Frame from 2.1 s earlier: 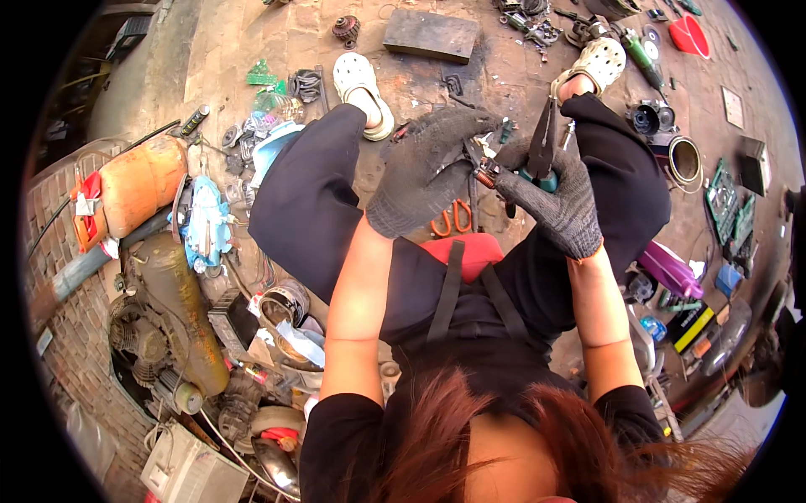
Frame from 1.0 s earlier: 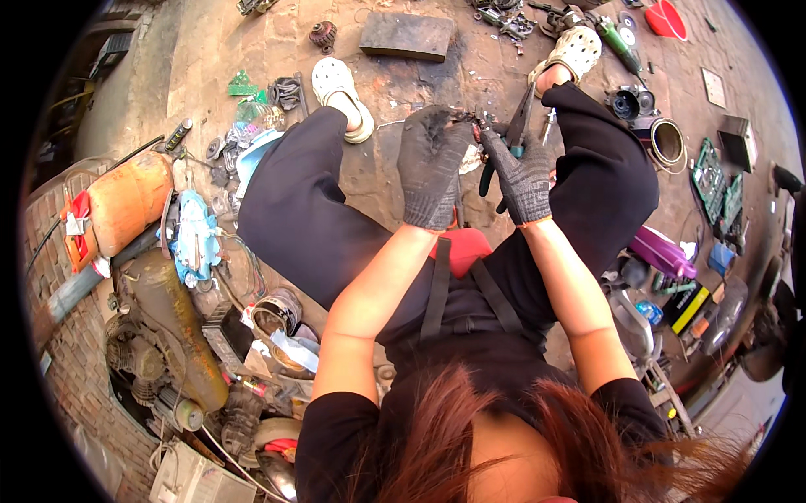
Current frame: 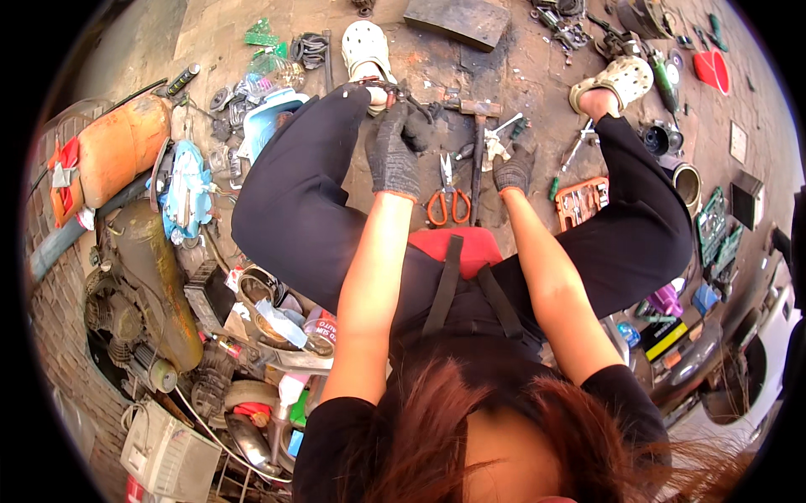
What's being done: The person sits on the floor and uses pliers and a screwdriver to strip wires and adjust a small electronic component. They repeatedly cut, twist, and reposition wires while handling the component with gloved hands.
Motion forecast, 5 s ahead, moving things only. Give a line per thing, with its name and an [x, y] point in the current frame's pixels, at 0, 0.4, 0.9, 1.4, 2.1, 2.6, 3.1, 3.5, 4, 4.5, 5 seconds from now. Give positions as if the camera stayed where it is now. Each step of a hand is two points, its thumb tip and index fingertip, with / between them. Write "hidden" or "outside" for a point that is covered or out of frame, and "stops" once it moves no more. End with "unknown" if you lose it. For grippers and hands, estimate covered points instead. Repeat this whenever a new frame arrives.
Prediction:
electrical component with copper coils and black cable: [401, 96] [450, 99] [470, 108] [517, 158] [567, 122] [525, 135] [513, 176] [502, 173] [496, 174] [501, 175] [500, 187]
left hand: [397, 104]/[403, 106] [459, 119]/[453, 102] [480, 133]/[472, 134] [511, 179]/[502, 157] [512, 170]/[504, 136] [520, 153]/[509, 131] [501, 179]/[501, 157] [501, 183]/[499, 165] [469, 146]/[466, 104] [457, 135]/[479, 120] [484, 146]/[501, 168]
right hand: [497, 151]/[515, 143] [478, 73]/[464, 83] [494, 108]/[484, 100] [537, 150]/[523, 121] [596, 114]/[570, 121] [557, 125]/[537, 124] [523, 191]/[521, 160] [520, 179]/[515, 166] [505, 194]/[496, 158] [508, 202]/[493, 159] [496, 227]/[498, 178]

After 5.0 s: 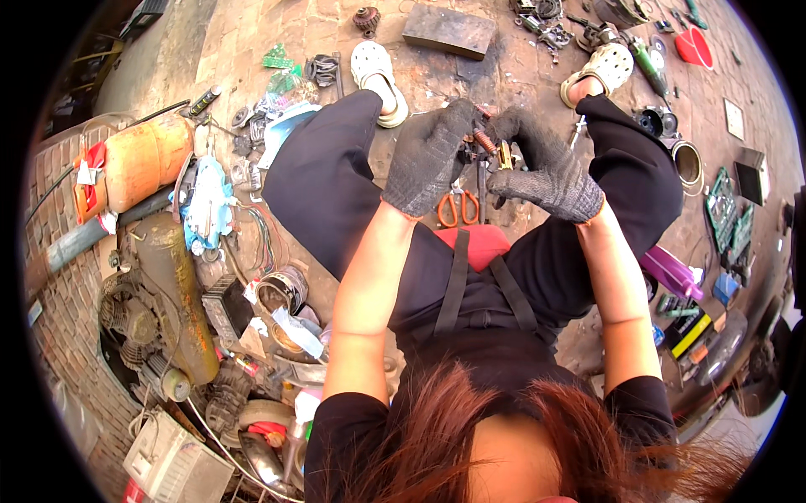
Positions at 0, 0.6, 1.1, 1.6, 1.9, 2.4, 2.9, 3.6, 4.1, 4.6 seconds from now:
teal-handled long-nose pliers: hidden hidden [530, 183] [524, 152] [540, 179] [559, 194] [565, 204] [547, 212] [527, 197] [515, 168]
electrical component with copper coils and black cable: [487, 143] [399, 82] [431, 86] [445, 87] [463, 119] [489, 150] [498, 157] [506, 161] [496, 150] [480, 139]
left hand: [465, 104]/[486, 129] [411, 95]/[407, 101] [425, 104]/[431, 105] [442, 111]/[449, 109] [451, 138]/[463, 131] [483, 179]/[482, 164] [481, 181]/[483, 164] [493, 187]/[494, 167] [486, 154]/[489, 171] [464, 128]/[465, 142]
right hand: [489, 180]/[487, 141] [512, 150]/[519, 157] [513, 185]/[531, 191] [517, 154]/[509, 156] [542, 230]/[542, 212] [573, 256]/[573, 234] [580, 274]/[581, 251] [554, 277]/[557, 260] [528, 250]/[539, 239] [530, 204]/[539, 184]

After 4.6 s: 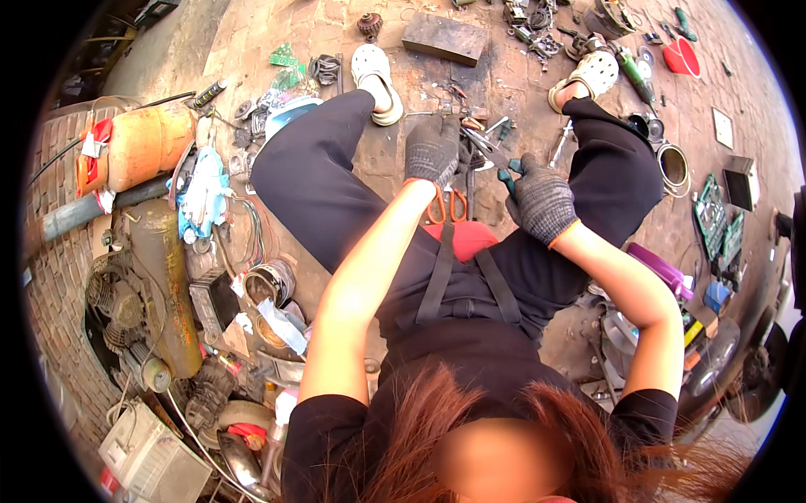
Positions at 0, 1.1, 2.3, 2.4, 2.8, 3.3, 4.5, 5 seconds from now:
teal-handled long-nose pliers: [501, 163] [504, 181] [509, 131] [503, 138] [506, 135] [492, 150] [518, 151] [516, 182]
electrical component with copper coils and black cable: [467, 130] [479, 113] [471, 83] [464, 81] [472, 73] [463, 84] [490, 92] [486, 120]
left hand: [452, 118]/[453, 133] [485, 130]/[475, 117] [474, 104]/[468, 100] [473, 105]/[478, 100] [487, 96]/[499, 90] [468, 108]/[452, 105] [492, 117]/[478, 100] [491, 142]/[493, 128]
right hand: [514, 194]/[523, 175] [498, 228]/[504, 234] [512, 183]/[526, 180] [504, 193]/[513, 195] [551, 198]/[528, 206] [498, 198]/[484, 183] [509, 182]/[530, 156] [532, 244]/[503, 219]

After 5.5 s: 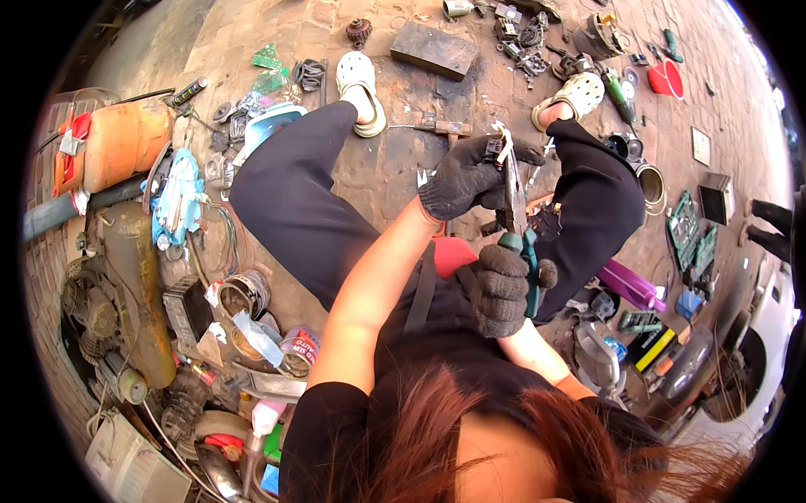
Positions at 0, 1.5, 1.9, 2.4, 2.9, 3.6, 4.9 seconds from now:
teal-handled long-nose pliers: [518, 226] [523, 206] [526, 207] [510, 212] [542, 169] [536, 183] hidden
electrical component with copper coils and black cable: [499, 148] [499, 138] [496, 137] [485, 126] [485, 150] [516, 116] [495, 170]
left hand: [503, 173]/[523, 153] [510, 160]/[511, 160] [506, 156]/[516, 147] [493, 137]/[498, 122] [480, 129]/[489, 153] [485, 87]/[538, 92] [492, 163]/[507, 164]
right hand: [556, 274]/[523, 267] [556, 263]/[519, 245] [562, 261]/[524, 253] [497, 278]/[487, 239] [561, 204]/[568, 163] [531, 268]/[498, 209] [511, 175]/[499, 196]

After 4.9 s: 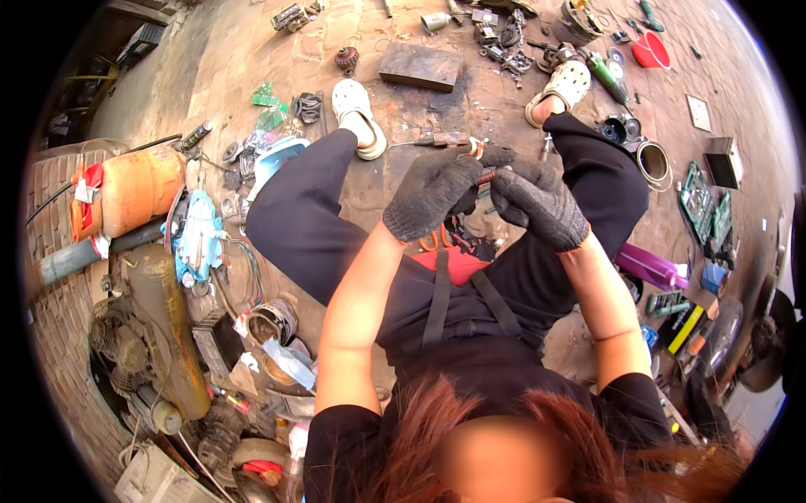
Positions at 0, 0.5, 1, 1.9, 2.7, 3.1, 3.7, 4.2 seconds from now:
electrical component with copper coils and black cable: [482, 171] [532, 235] [516, 214] [517, 204] [507, 175] [498, 178] [517, 201] [515, 223]
left hand: [477, 165]/[494, 163] [503, 239]/[522, 209] [497, 218]/[497, 197] [489, 207]/[498, 182] [461, 180]/[460, 158] [473, 160]/[465, 107] [495, 203]/[496, 187] [477, 209]/[503, 201]
right hand: [497, 173]/[491, 195] [544, 257]/[551, 274] [545, 249]/[542, 237] [577, 243]/[584, 227] [577, 210]/[579, 192] [513, 184]/[512, 213] [517, 221]/[513, 218] [526, 214]/[508, 245]

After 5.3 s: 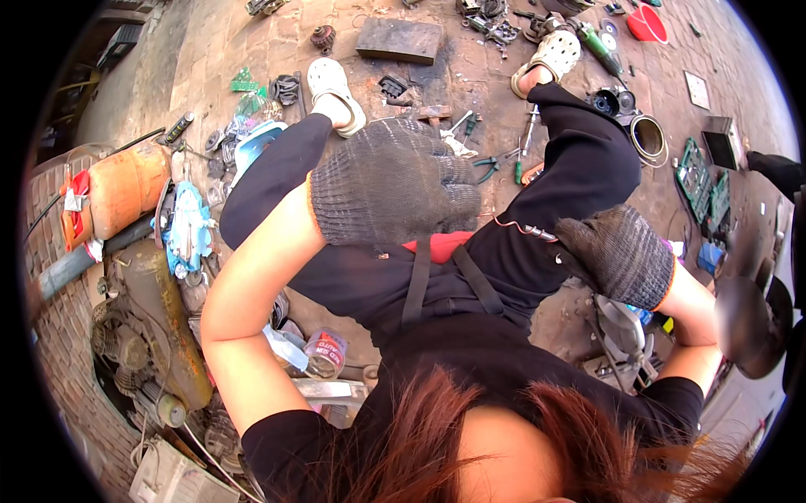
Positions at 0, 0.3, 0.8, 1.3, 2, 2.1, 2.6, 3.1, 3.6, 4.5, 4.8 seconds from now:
electrical component with copper coils and black cable: [531, 231] [524, 215] [528, 200] [519, 147] [515, 132] [521, 123] [508, 139] [498, 128] [495, 144] [359, 144] [341, 138]
left hand: [442, 218]/[459, 201] [463, 198]/[481, 169] [481, 200]/[522, 178] [493, 158]/[509, 144] [492, 134]/[501, 112] [489, 150]/[486, 144] [476, 166]/[508, 149] [488, 141]/[491, 129] [489, 165]/[476, 154] [462, 154]/[467, 134] [448, 152]/[446, 143]
right hand: [564, 257]/[570, 241] [555, 258]/[538, 231] [565, 237]/[541, 230] [512, 165]/[511, 136] [531, 135]/[533, 132] [545, 106]/[544, 117] [493, 95]/[474, 103] [520, 121]/[519, 128] [496, 128]/[524, 136] [504, 126]/[479, 95] [483, 117]/[483, 136]

